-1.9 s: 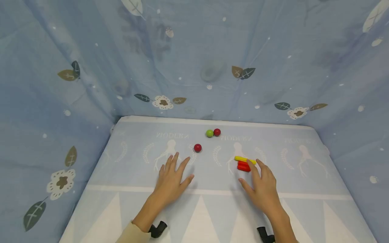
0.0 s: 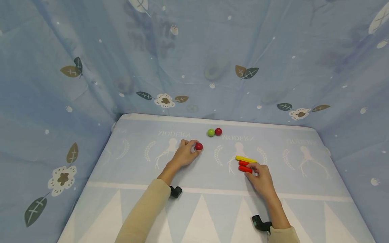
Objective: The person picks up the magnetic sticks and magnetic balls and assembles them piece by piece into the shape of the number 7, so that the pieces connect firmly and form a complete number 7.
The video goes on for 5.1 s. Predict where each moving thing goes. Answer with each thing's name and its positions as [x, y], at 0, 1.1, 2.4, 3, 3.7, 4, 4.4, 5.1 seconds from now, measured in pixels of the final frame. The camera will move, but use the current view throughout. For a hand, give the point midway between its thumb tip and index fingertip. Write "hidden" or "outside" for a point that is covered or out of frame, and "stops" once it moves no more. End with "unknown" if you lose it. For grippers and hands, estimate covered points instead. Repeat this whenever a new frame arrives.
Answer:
red magnetic ball: [199, 146] [198, 150] [181, 159] stops
short red magnetic stick: [245, 169] [247, 167] [206, 157] [196, 157] [191, 161] stops
left hand: [198, 147] [197, 151] [180, 160] stops
right hand: [245, 171] [246, 169] [206, 158] [196, 159] [190, 162] [189, 162] [189, 162] [200, 148]

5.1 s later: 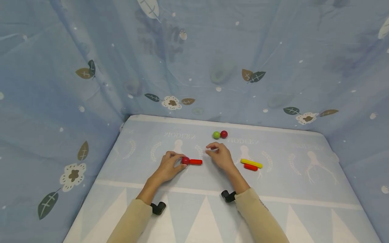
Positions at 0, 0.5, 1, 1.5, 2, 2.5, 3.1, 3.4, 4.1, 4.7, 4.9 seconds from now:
red magnetic ball: [224, 134] [224, 134] [224, 134] [224, 134] [226, 131] [220, 146] [211, 159] [208, 162] stops
right hand: [205, 150] [223, 132] [223, 133] [223, 134] [225, 132] [219, 146] [209, 160] [207, 163] [204, 164] [218, 162] [226, 163]

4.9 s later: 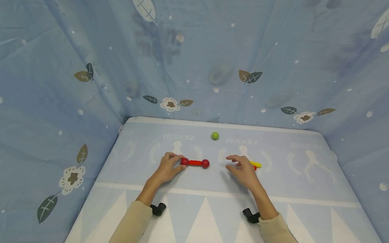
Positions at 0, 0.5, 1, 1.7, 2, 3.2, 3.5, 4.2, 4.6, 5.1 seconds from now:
short red magnetic stick: [255, 168] [255, 168] [249, 167] [250, 168] [250, 168] [216, 170] [204, 175] [186, 187] stops
right hand: [225, 163] [243, 164] [251, 167] [253, 170] [253, 170] [218, 171] [205, 176] [188, 188] stops

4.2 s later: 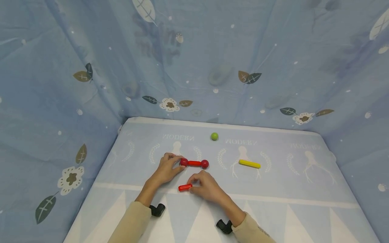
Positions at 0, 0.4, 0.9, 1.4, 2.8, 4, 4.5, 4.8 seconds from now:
right hand: [187, 189] [185, 190] [186, 190] [195, 182] [246, 167] [246, 163] [244, 160] [240, 159]

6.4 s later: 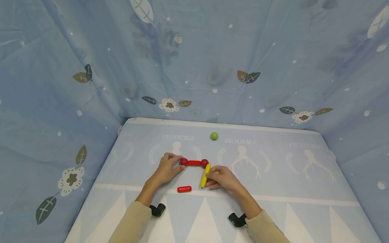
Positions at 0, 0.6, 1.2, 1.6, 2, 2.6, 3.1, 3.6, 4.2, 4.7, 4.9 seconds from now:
short red magnetic stick: [184, 189] [184, 189] [184, 189] [184, 189] [184, 189] [184, 190] [190, 194] [192, 194] [184, 197] [183, 195] [182, 192]
left hand: [182, 164] [182, 164] [181, 163] [182, 172] [185, 189] [185, 191] [190, 196] [191, 196] [182, 196] [183, 188] [181, 187]

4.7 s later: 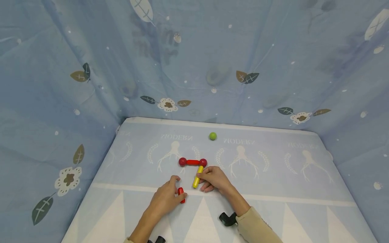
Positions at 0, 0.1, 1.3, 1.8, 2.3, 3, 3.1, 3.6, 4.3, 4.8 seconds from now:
short red magnetic stick: [182, 195] [180, 193] [191, 195] stops
green magnetic ball: [213, 136] [213, 136] [213, 136] [213, 136] [213, 136] [213, 136] [213, 136] [212, 138] [191, 170] [185, 193]
left hand: [181, 188] [180, 187] [190, 187] [189, 184] [198, 142] [211, 136] [211, 136] [210, 138] [189, 171] [183, 194]

